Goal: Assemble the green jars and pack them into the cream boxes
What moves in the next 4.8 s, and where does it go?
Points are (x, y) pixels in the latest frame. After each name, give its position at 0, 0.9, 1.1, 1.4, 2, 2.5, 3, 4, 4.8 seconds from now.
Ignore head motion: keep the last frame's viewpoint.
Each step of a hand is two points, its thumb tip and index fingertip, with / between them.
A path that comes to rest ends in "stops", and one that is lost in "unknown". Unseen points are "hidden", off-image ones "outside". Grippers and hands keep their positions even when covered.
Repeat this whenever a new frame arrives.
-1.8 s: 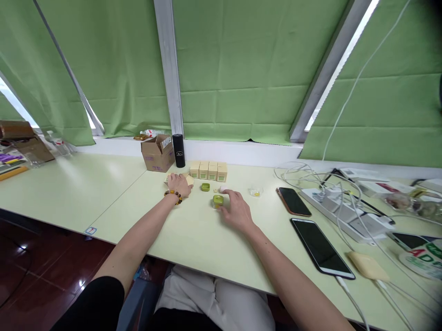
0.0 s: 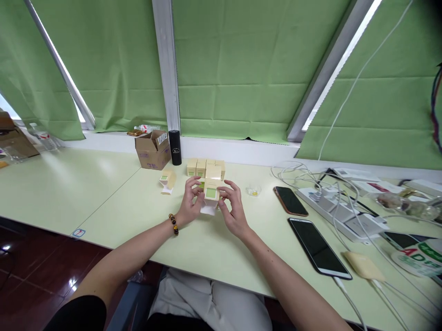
cream carton with green label: (212, 189) (212, 190) (213, 190) (216, 189) (214, 186) (213, 185) (212, 186) (198, 180) (207, 195)
left hand: (203, 194)/(201, 185) (209, 197)/(207, 187) (210, 198)/(208, 189) (210, 203)/(211, 183) (209, 200)/(207, 184) (208, 198)/(206, 184) (209, 199)/(208, 188) (201, 188)/(193, 179) (202, 202)/(201, 186)
right hand: (221, 200)/(218, 190) (217, 200)/(216, 189) (218, 198)/(216, 190) (221, 196)/(220, 187) (220, 200)/(216, 189) (215, 204)/(215, 190) (217, 200)/(215, 191) (214, 206)/(210, 210) (222, 204)/(221, 193)

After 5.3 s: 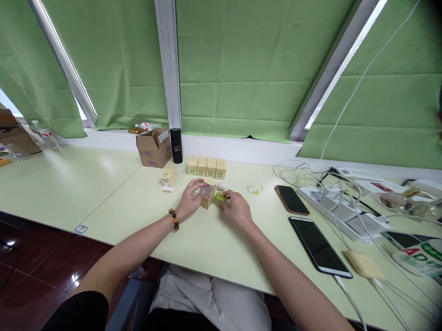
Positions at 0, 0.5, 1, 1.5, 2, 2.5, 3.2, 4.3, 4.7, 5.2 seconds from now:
cream carton with green label: (208, 196) (211, 204) (212, 207) (211, 209) (213, 207) stops
assembled green-lidded jar: (220, 198) (223, 187) (217, 193) (214, 199) (212, 202) (214, 203) hidden hidden hidden hidden
left hand: (205, 190)/(208, 187) (209, 194)/(212, 190) (204, 197)/(212, 189) (204, 200)/(213, 189) (206, 199)/(214, 190) (209, 195)/(212, 189) (209, 200)/(210, 197) (209, 204)/(211, 204) (209, 205)/(211, 206) (204, 196)/(206, 199)
right hand: (224, 202)/(223, 196) (226, 196)/(231, 185) (221, 199)/(222, 190) (219, 207)/(215, 198) (218, 201)/(213, 203) (226, 197)/(224, 190) (223, 200)/(219, 194) (221, 204)/(219, 208) (221, 206)/(220, 209) (225, 205)/(222, 195)

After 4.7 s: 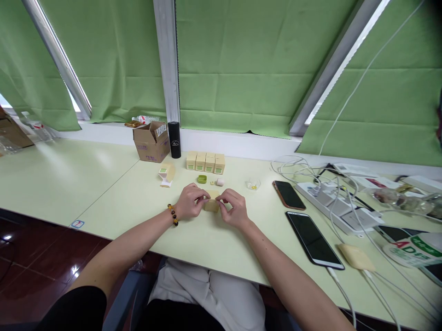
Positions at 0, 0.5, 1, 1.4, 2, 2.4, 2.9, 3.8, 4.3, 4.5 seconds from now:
cream carton with green label: (212, 201) (213, 199) (217, 195) (217, 194) (232, 168) (229, 166) (229, 162) stops
left hand: (207, 200)/(209, 201) (203, 191)/(204, 194) (202, 191)/(202, 194) (200, 191)/(201, 193) (201, 193)/(203, 195) (202, 193)/(204, 195) (203, 193)/(204, 195) (192, 181)/(194, 177) (200, 182)/(202, 175) (202, 184)/(204, 176)
right hand: (219, 201)/(218, 204) (223, 200)/(221, 190) (229, 196)/(227, 186) (221, 200)/(220, 184) (236, 170)/(237, 162) (232, 174)/(230, 169) (230, 169)/(228, 165) (212, 197)/(208, 192) (210, 190)/(212, 187) (211, 190)/(212, 189)

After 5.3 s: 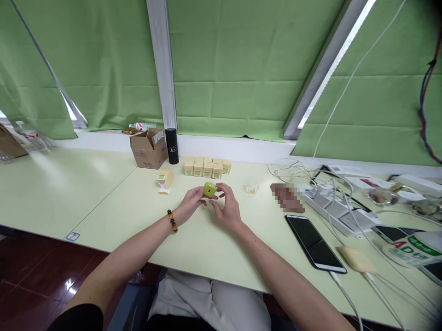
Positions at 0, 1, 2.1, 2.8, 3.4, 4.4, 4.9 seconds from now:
green square jar lid: (210, 189) (197, 185) (199, 188) (205, 193) (207, 195) stops
left hand: (205, 187)/(213, 191) (194, 184)/(198, 180) (196, 186)/(202, 182) (202, 191)/(208, 185) (204, 192)/(210, 187) (209, 197)/(215, 191) (208, 194)/(213, 189)
right hand: (213, 200)/(217, 186) (204, 205)/(201, 197) (221, 196)/(214, 195) (214, 196)/(209, 196) (219, 194)/(213, 194) (215, 198)/(211, 200) (216, 201)/(210, 197)

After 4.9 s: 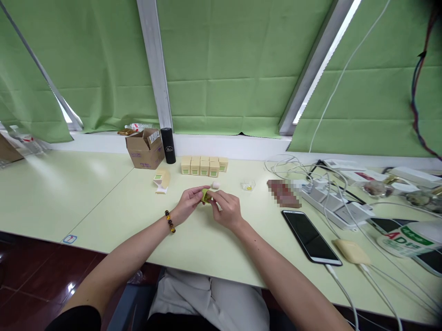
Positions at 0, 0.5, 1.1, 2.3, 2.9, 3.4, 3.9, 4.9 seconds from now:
green square jar lid: (206, 196) (209, 193) (207, 194) (206, 193) (206, 191) (205, 190) (206, 192) (196, 185)
left hand: (204, 192)/(210, 187) (205, 192)/(203, 190) (204, 192)/(203, 194) (206, 199)/(208, 186) (207, 198)/(207, 186) (202, 190)/(204, 189) (198, 191)/(202, 190) (197, 184)/(197, 178)
right hand: (212, 200)/(206, 195) (212, 197)/(210, 186) (210, 197)/(209, 187) (211, 199)/(203, 192) (211, 199)/(202, 194) (211, 201)/(210, 188) (209, 198)/(209, 186) (214, 183)/(215, 181)

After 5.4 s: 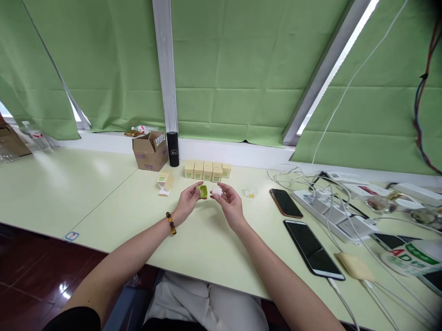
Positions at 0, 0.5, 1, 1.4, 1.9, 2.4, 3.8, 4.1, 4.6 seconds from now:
small white jar insert: (216, 191) (212, 194) (212, 196) (211, 197) (211, 196) (211, 197) (208, 199) stops
left hand: (200, 188)/(204, 183) (203, 190)/(203, 187) (208, 197)/(204, 191) (209, 198)/(204, 193) (211, 200)/(204, 195) (213, 201)/(206, 196) (211, 198)/(212, 192) (210, 199)/(209, 191) (209, 201)/(208, 190)
right hand: (215, 195)/(218, 185) (212, 195)/(212, 191) (211, 195)/(211, 188) (211, 196)/(210, 188) (211, 196)/(210, 189) (210, 196)/(209, 191) (213, 202)/(207, 193) stops

